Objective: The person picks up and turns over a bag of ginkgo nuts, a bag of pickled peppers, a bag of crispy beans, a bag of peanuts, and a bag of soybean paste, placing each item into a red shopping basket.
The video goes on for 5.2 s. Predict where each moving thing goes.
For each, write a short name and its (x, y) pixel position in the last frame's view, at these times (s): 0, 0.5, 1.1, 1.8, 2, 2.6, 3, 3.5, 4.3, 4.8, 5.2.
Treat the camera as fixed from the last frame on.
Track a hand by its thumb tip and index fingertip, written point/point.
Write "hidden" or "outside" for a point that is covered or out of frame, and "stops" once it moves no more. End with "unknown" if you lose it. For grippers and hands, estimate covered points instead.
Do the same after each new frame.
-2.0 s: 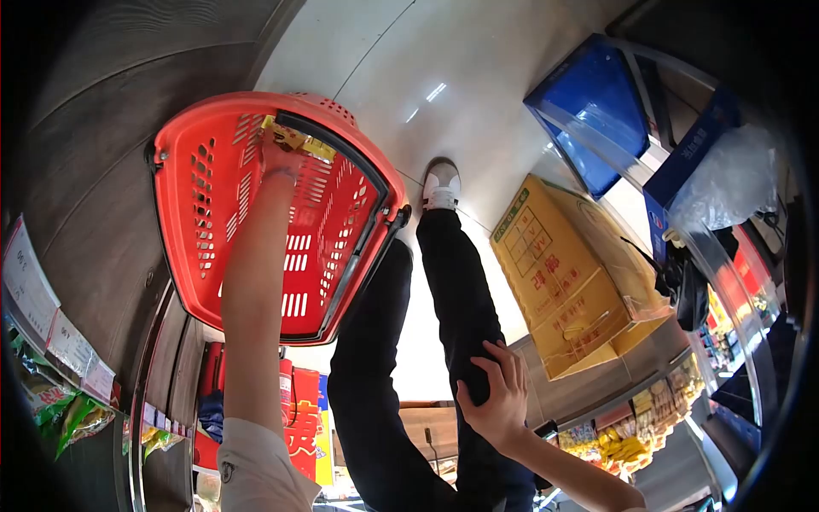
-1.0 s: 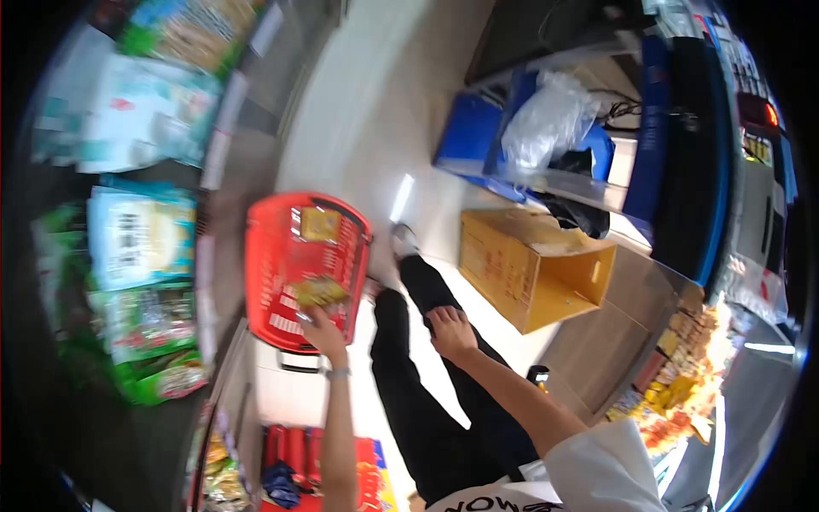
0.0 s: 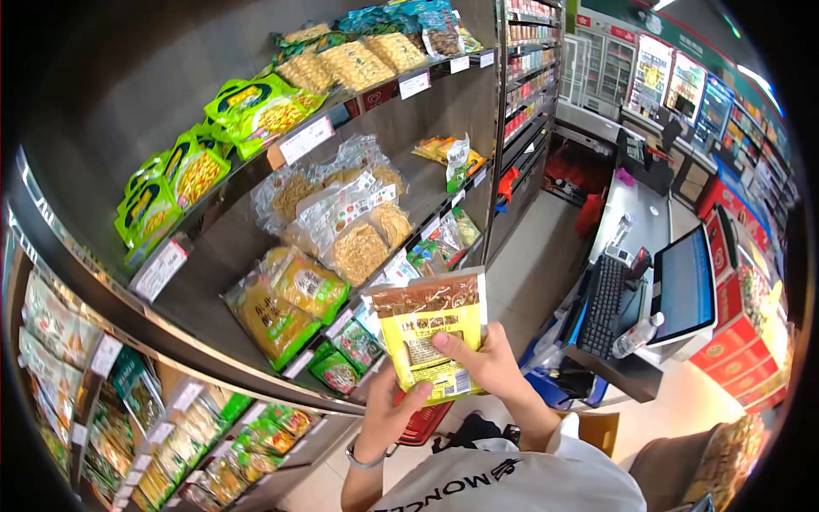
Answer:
yellow and brown soybean paste pouch: (431, 335) (418, 366) (336, 389) (350, 411) (371, 420) (391, 416) (432, 368) (469, 286) (427, 228) (415, 219) (434, 220)
left hand: (427, 381)/(426, 358) (412, 406)/(410, 391) (316, 436)/(354, 346) (312, 438)/(355, 383) (324, 458)/(351, 417) (338, 462)/(375, 410) (386, 415)/(415, 362) (432, 326)/(450, 280) (412, 224)/(424, 210) (400, 216)/(408, 200) (412, 216)/(422, 205)
right hand: (436, 339)/(427, 338) (425, 405)/(411, 387) (387, 455)/(345, 432) (396, 479)/(385, 448) (401, 465)/(402, 427) (417, 456)/(414, 418) (450, 406)/(448, 382) (495, 319)/(479, 294) (498, 221)/(489, 208) (523, 202)/(508, 188) (516, 196)/(474, 195)

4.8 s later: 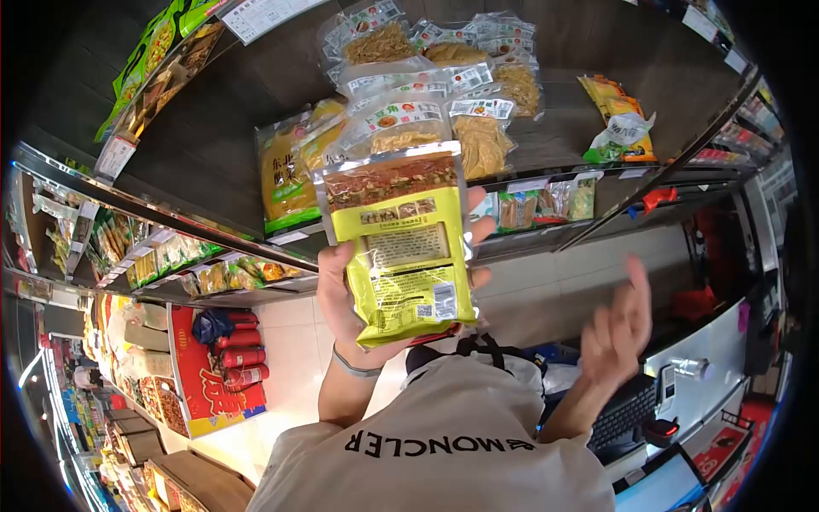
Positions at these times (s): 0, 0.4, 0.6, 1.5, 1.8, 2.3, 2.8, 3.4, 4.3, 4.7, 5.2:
yellow and brown soybean paste pouch: (399, 243) (454, 251) (464, 258) (497, 285) (483, 299) (444, 306) (381, 301) (318, 305) (331, 294) (351, 298) (351, 302)
left hand: (342, 240)/(442, 178) (386, 240)/(476, 196) (403, 245)/(484, 201) (453, 274)/(521, 223) (429, 289)/(515, 232) (383, 307)/(420, 273) (318, 325)/(341, 326) (248, 324)/(387, 242) (259, 310)/(391, 232) (282, 326)/(433, 262) (280, 327)/(408, 245)
right hand: (627, 332)/(640, 271) (624, 328)/(584, 237) (616, 340)/(585, 243) (594, 438)/(544, 321) outside/(466, 484) outside/(403, 494) outside outside/(233, 468) (340, 511)/(233, 451) (366, 511)/(323, 495) outside/(263, 465)

